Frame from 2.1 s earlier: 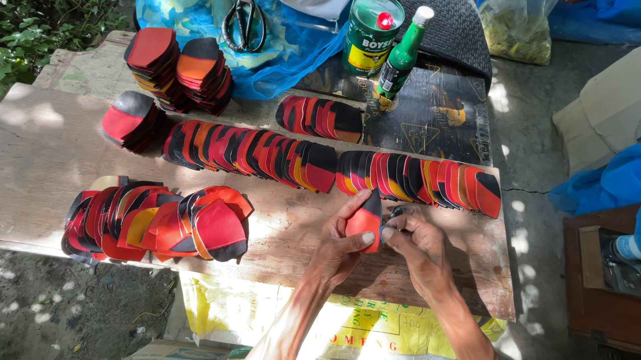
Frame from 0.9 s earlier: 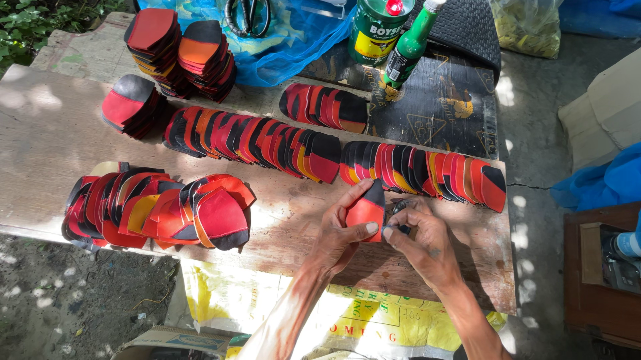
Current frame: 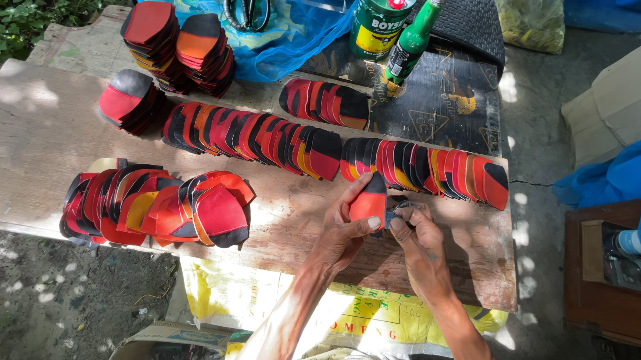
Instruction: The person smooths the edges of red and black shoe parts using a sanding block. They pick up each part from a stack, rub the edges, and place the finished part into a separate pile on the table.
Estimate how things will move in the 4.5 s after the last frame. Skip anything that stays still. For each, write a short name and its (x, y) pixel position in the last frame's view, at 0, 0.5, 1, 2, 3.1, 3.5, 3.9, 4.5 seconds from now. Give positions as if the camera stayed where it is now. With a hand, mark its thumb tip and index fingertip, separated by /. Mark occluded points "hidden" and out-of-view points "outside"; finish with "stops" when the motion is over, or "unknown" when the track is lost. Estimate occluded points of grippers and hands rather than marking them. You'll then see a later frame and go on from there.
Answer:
orange-red shoe part with black tip: (369, 204) (371, 207) (373, 212) (372, 232) (368, 106) (370, 107) (361, 107) (361, 107)
small dark sanding block: (390, 218) (394, 213) (398, 210) (400, 203) (402, 143) (403, 129) (413, 148) (401, 217)
left hand: (375, 223)/(371, 177) (376, 225)/(374, 179) (379, 231)/(379, 181) (371, 244)/(381, 206) (361, 106)/(365, 87) (364, 114)/(367, 93) (355, 103)/(363, 89) (235, 214)/(231, 186)
right hand: (392, 223)/(389, 220) (400, 218)/(397, 212) (402, 215)/(398, 207) (411, 203)/(404, 200) (402, 148)/(409, 145) (403, 129)/(408, 130) (413, 151)/(414, 150) (411, 221)/(407, 212)

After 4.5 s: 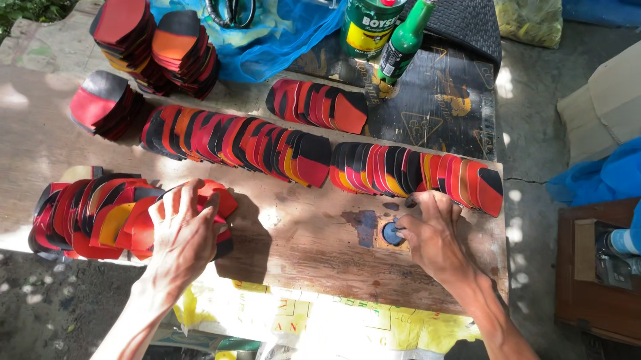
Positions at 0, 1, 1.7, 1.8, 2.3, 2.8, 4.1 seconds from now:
crimson shoe part with black end: (218, 232) (218, 236) (335, 242) (350, 242) (364, 248) (363, 249) (357, 243)
small dark sanding block: (396, 230) (410, 237) (409, 226) (403, 221) (393, 217) (392, 216) (384, 221)
left hand: (223, 227)/(217, 199) (203, 234)/(217, 219) (340, 244)/(342, 218) (355, 243)/(360, 215) (369, 253)/(377, 225) (368, 255)/(376, 228) (362, 248)/(371, 219)
right hand: (406, 234)/(402, 225) (411, 242)/(413, 238) (414, 234)/(413, 228) (406, 228)/(406, 217) (397, 222)/(391, 215) (399, 219)/(394, 215) (391, 227)/(387, 220)

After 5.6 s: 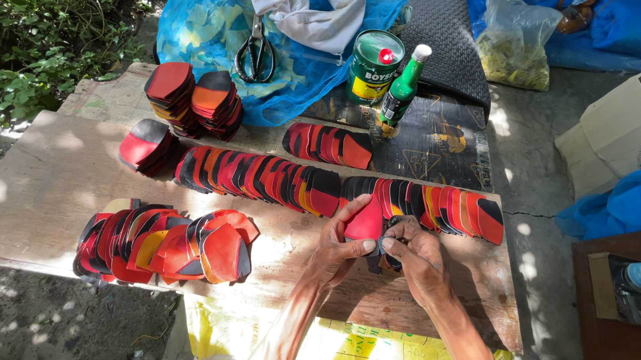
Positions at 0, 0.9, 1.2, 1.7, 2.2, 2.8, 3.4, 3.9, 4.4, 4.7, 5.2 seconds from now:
crimson shoe part with black end: (366, 224) (364, 220) (365, 220) (367, 225) (364, 219) (356, 215) (358, 234) (365, 248) (356, 154) (363, 150) (361, 149)
small dark sanding block: (384, 244) (377, 248) (384, 237) (391, 224) (385, 232) (389, 240) (395, 230) (391, 224) (405, 254) (406, 247) (403, 253)
left hand: (372, 245)/(369, 199) (365, 234)/(366, 193) (366, 237)/(367, 193) (371, 245)/(370, 199) (369, 238)/(366, 194) (361, 231)/(355, 191) (361, 241)/(365, 208) (368, 256)/(376, 226) (358, 161)/(355, 136) (363, 145)/(365, 129) (360, 150)/(362, 127)
right hand: (387, 244)/(390, 240) (380, 252)/(381, 248) (392, 238)/(388, 232) (396, 226)/(387, 225) (389, 234)/(384, 231) (389, 243)/(390, 241) (400, 233)/(398, 228) (396, 228)/(394, 223) (405, 258)/(414, 252) (408, 253)/(415, 247) (409, 259)/(406, 249)

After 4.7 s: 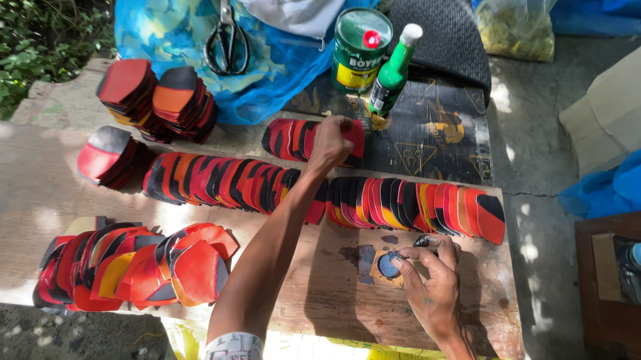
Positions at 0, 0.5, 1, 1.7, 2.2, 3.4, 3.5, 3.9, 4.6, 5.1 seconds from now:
orange-red shoe part with black side: (199, 271) (199, 271) (199, 271) (199, 271) (199, 271) (199, 271) (199, 271) (199, 271) (199, 271) (221, 290)
small dark sanding block: (394, 256) (392, 261) (382, 260) (383, 266) (383, 259) (393, 255) (390, 254) (385, 260) (384, 267) (385, 270)
loose bunch of red and black shoe parts: (128, 265) (128, 265) (128, 265) (128, 265) (128, 265) (176, 256) (167, 254) stops
left hand: (348, 141)/(349, 123) (343, 148)/(344, 123) (212, 277)/(196, 232) (199, 289)/(154, 230) (189, 268)/(184, 228) (121, 241)/(88, 235) (96, 242)/(37, 237) (231, 270)/(224, 226) (222, 282)/(214, 245) (237, 293)/(241, 271)
right hand: (396, 263)/(403, 256) (398, 267)/(395, 256) (389, 265)/(383, 256) (388, 270)/(384, 260) (391, 264)/(387, 255) (400, 259)/(401, 251) (396, 257)/(394, 246) (391, 264)/(389, 254) (387, 273)/(385, 262) (389, 278)/(386, 266)

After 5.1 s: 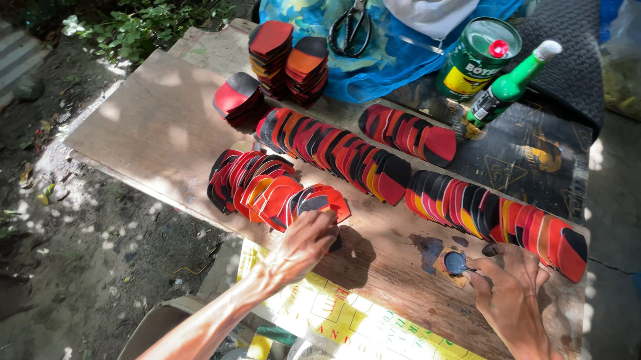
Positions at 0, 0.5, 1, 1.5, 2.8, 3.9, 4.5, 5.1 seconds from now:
orange-red shoe part with black side: (325, 234) (372, 252) (435, 260) (447, 263) (444, 257) (453, 237) (450, 226) (452, 225)
small dark sanding block: (468, 270) (466, 268) (481, 268) (477, 243) (466, 252) (457, 253) (450, 252) (462, 241)
left hand: (325, 245)/(335, 227) (364, 229)/(369, 213) (427, 237)/(431, 227) (440, 257)/(448, 238) (443, 252)/(451, 232) (445, 253)/(450, 205) (444, 250)/(444, 197) (449, 250)/(448, 197)
right hand: (469, 280)/(471, 267) (471, 281)/(472, 265) (481, 279)/(485, 267) (484, 249)/(480, 241) (469, 255)/(465, 250) (463, 256)/(458, 253) (457, 257)/(453, 253) (465, 247)/(457, 243)

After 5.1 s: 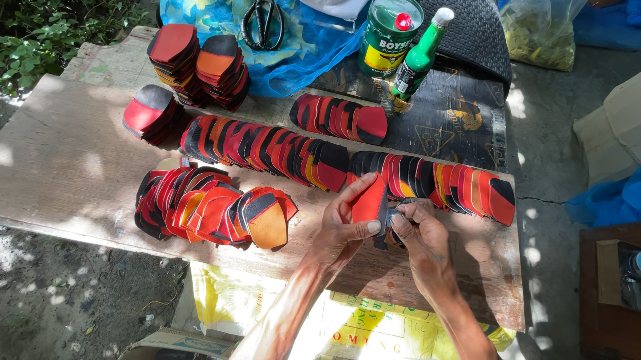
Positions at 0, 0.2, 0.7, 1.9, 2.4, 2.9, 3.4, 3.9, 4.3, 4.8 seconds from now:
orange-red shoe part with black side: (370, 204) (367, 202) (367, 201) (375, 227) (376, 238) (376, 126) (389, 120) (379, 122) stops
small dark sanding block: (393, 215) (391, 216) (389, 217) (400, 202) (404, 203) (414, 229) (418, 223) (411, 232) (407, 232) (411, 237)
left hand: (378, 227)/(374, 176) (377, 224)/(370, 174) (378, 223)/(370, 173) (373, 247)/(386, 201) (371, 258)/(387, 217) (370, 137)/(375, 111) (381, 140)/(387, 127) (313, 190)/(311, 166) (275, 226)/(277, 186) (273, 244)/(277, 224)
right hand: (396, 220)/(390, 218) (394, 220)/(391, 220) (392, 221)/(388, 220) (406, 203)/(398, 202) (412, 204)/(405, 202) (413, 234)/(422, 224) (418, 227)/(426, 221) (412, 237)/(413, 226) (413, 234)/(409, 225) (416, 242)/(414, 230)

